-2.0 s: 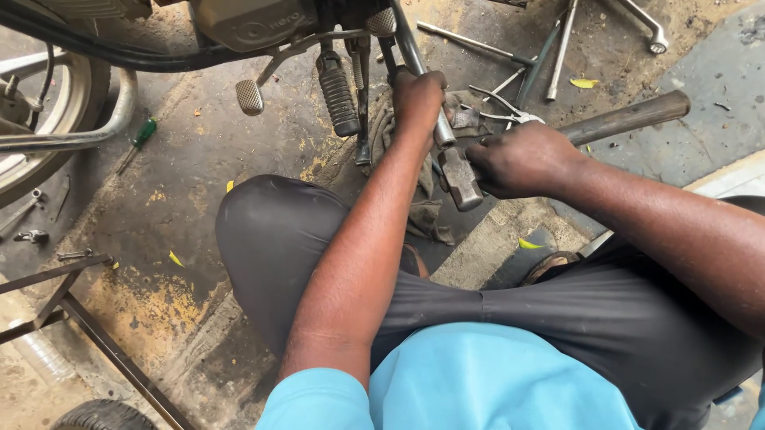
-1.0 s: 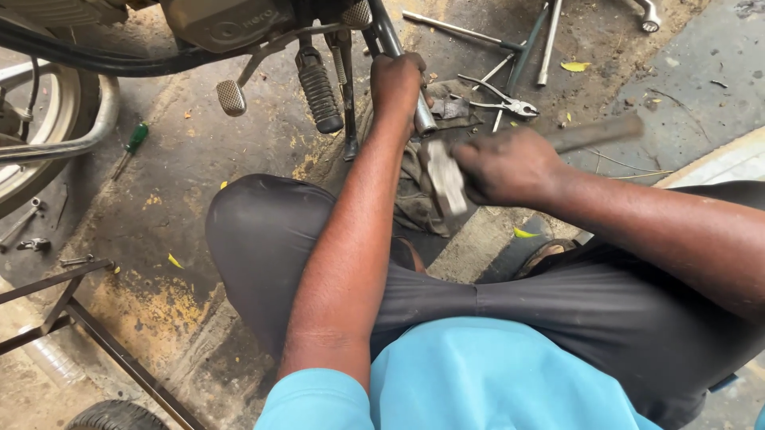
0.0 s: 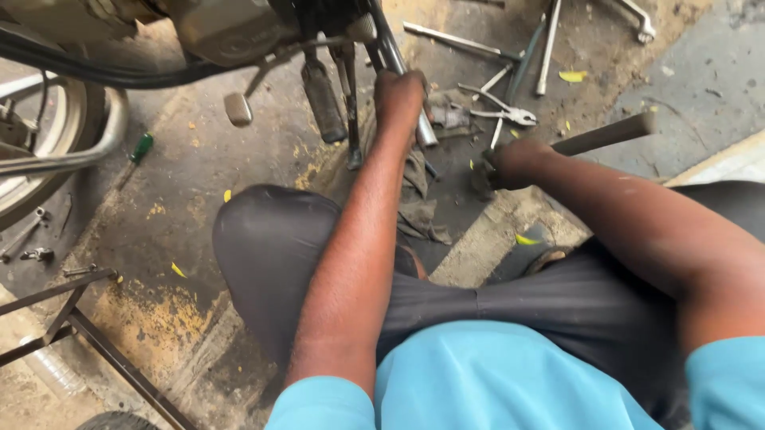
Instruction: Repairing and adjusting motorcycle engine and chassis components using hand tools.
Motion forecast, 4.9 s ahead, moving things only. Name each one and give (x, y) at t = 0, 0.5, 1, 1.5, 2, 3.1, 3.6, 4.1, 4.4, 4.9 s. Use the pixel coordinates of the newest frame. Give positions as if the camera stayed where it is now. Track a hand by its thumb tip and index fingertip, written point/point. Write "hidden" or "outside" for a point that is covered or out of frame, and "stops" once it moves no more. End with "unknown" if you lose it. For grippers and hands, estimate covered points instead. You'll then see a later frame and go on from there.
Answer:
steel pipe: (402, 74) (398, 70) (396, 74) (399, 73) (402, 78) (450, 173) (503, 200) stops
long green-handled screwdriver: (496, 135) (496, 135) (496, 135) (496, 135) (496, 135) (478, 87) (439, 64) (432, 66) (432, 68) (423, 83)
left hand: (418, 78)/(419, 83) (418, 79)/(418, 85) (422, 79)/(421, 81) (422, 79)/(418, 83) (425, 80)/(422, 79) (452, 103)/(452, 110) (432, 53)/(432, 39) (427, 54)/(426, 40) (427, 60)/(423, 47) (426, 102)/(447, 112)
right hand: (490, 179)/(488, 162) outside (435, 3)/outside outside (509, 55)/(514, 54) (508, 122)/(507, 89) (469, 111)/(466, 78) (452, 101)/(449, 73) (449, 103)/(446, 74) (446, 98)/(438, 93)

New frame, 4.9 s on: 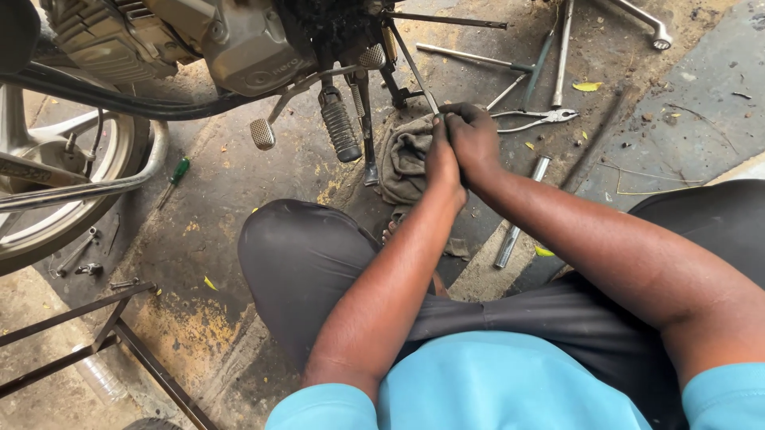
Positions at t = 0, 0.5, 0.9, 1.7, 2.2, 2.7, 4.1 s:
long green-handled screwdriver: (430, 102) (427, 104) (427, 100) (423, 97) (417, 97) (418, 99) (450, 137)
thin dark metal rod: (448, 20) (434, 17) (430, 18) (427, 22) (425, 20) (427, 21) (447, 17)
left hand: (433, 119)/(455, 127) (437, 110)/(455, 139) (439, 104)/(453, 135) (432, 100)/(457, 126) (422, 103)/(445, 126) (417, 102)/(444, 125) (464, 159)/(452, 181)
right hand: (451, 114)/(445, 110) (448, 56)/(447, 20) (446, 30)/(439, 21) (440, 24)/(441, 17) (437, 25)/(441, 19) (437, 24)/(440, 19) (508, 119)/(536, 107)

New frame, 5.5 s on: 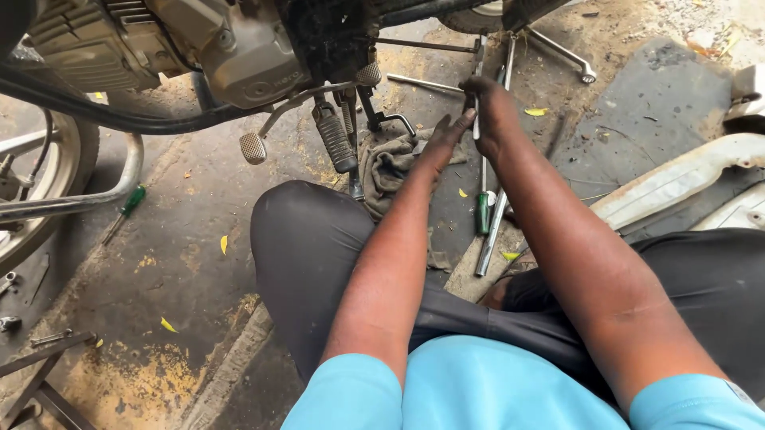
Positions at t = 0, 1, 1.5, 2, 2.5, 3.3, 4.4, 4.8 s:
hammer with wooden handle: (552, 143) (547, 165) (587, 132) (499, 35) (488, 42) (459, 36) (474, 27) (472, 28)
steel pliers: (479, 81) (464, 84) (459, 74) (453, 91) (454, 93) (455, 92) (457, 87) (456, 85)
left hand: (468, 115)/(446, 113) (462, 133)/(455, 128) (464, 125)/(452, 121) (464, 122)/(450, 125) (468, 124)/(461, 129) (475, 124)/(474, 129) (479, 123)/(471, 127) (483, 124)/(474, 127)
right hand: (469, 81)/(463, 84) (521, 204)/(525, 176) (546, 164)/(510, 150) (482, 55)/(473, 47) (466, 45)/(448, 49) (443, 56)/(428, 50) (466, 46)/(445, 36) (469, 50)/(425, 49)

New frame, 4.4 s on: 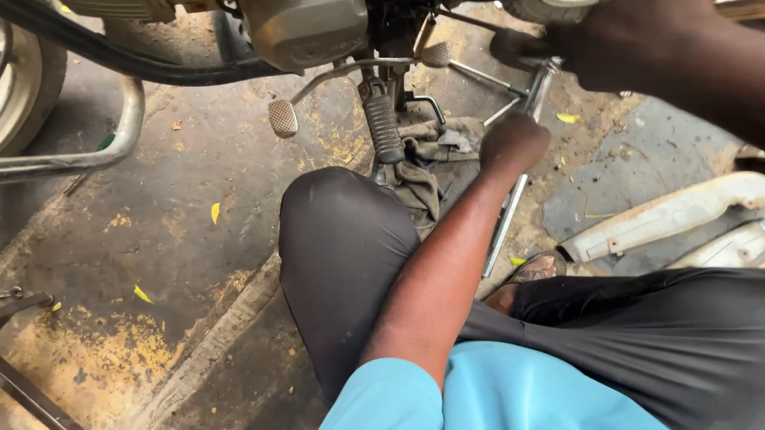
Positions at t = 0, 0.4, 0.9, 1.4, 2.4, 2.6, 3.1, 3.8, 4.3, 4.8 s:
hammer with wooden handle: (604, 36) (604, 38) (603, 40) (592, 41) (561, 23) (553, 16) (552, 27) (546, 6) (549, 18) (548, 16)
steel pliers: (538, 93) (537, 90) (538, 95) (540, 91) (527, 102) (524, 100) (523, 112) (523, 98) (521, 107) (525, 106)
right hand: (573, 52)/(546, 34) (575, 58)/(519, 45) (575, 60)/(522, 46) (558, 61)/(518, 44) (518, 57)/(505, 38) (506, 48)/(494, 27) (500, 74)/(512, 50) (491, 42)/(500, 23) (487, 58)/(502, 34) (489, 55)/(503, 33)

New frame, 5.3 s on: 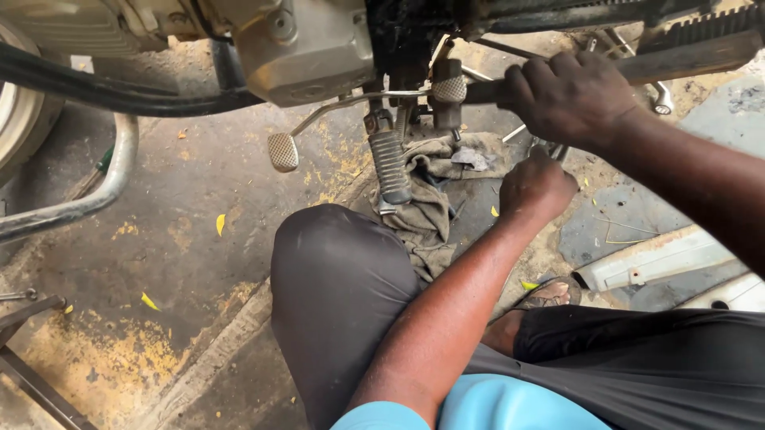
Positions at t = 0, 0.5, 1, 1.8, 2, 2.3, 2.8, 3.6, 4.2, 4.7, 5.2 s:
hammer with wooden handle: (592, 75) (626, 106) (632, 77) (664, 108) (689, 139) (685, 211) (620, 164) stops
steel pliers: (547, 147) (553, 131) (569, 109) (571, 114) (569, 120) (567, 110) (548, 113) (544, 119) (544, 119) (537, 118) (517, 134)
thin dark metal rod: (512, 50) (512, 50) (512, 50) (512, 50) (512, 50) (512, 50) (512, 50) (512, 50) (512, 50) (512, 50) (563, 65)
left hand: (561, 177)/(538, 162) (566, 174)/(540, 155) (570, 172)/(539, 159) (568, 168)/(543, 159) (568, 173)/(543, 160) (562, 176)/(545, 160) (553, 174)/(535, 165) (586, 185)/(579, 180) (582, 180)/(576, 185) (540, 185)/(526, 169) (470, 84)/(464, 107)
right hand: (510, 98)/(530, 77) (566, 117)/(580, 99) (589, 90)/(603, 82) (629, 110)/(682, 108) (654, 146)/(688, 151) (635, 218)/(661, 213) (624, 115)/(609, 111) (583, 125)/(581, 125) (587, 116)/(582, 126) (595, 114)/(618, 120) (561, 86)/(563, 87)

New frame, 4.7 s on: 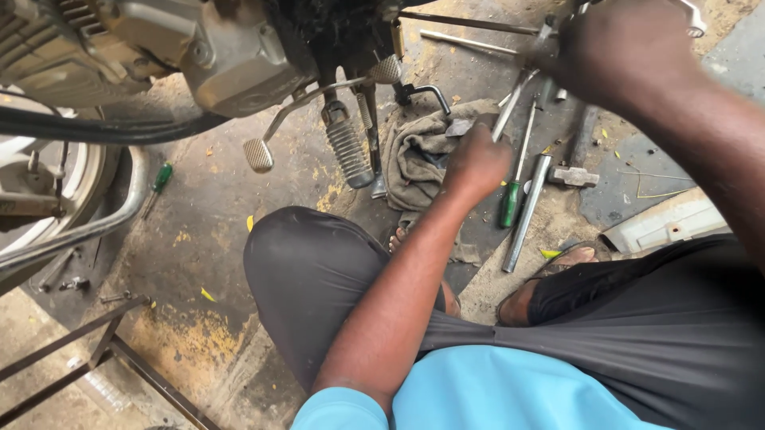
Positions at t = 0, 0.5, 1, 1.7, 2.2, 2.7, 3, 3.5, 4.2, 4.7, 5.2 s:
steel pliers: (526, 74) (509, 95) (528, 105) stops
thin dark metal rod: (472, 23) (468, 22) (446, 22) (420, 76) (439, 116) (482, 143) (478, 133) hidden hidden hidden hidden
left hand: (504, 147)/(494, 133) (432, 56)/(439, 79) (408, 34)/(405, 40) (409, 46)/(405, 36) (399, 48)/(404, 35) (422, 35)/(404, 45) (411, 50)/(398, 43) (399, 50)/(393, 45) (402, 52)/(395, 42) (404, 51)/(397, 44) (402, 63)/(405, 54)
right hand: (524, 64)/(559, 65) (502, 40)/(508, 40) (484, 46)/(464, 34) (429, 93)/(421, 95) (453, 158)/(461, 141) (496, 150)/(506, 142) (430, 47)/(432, 23) (401, 24)/(402, 6) (404, 20)/(406, 4) (405, 23)/(405, 13) (411, 27)/(409, 9)

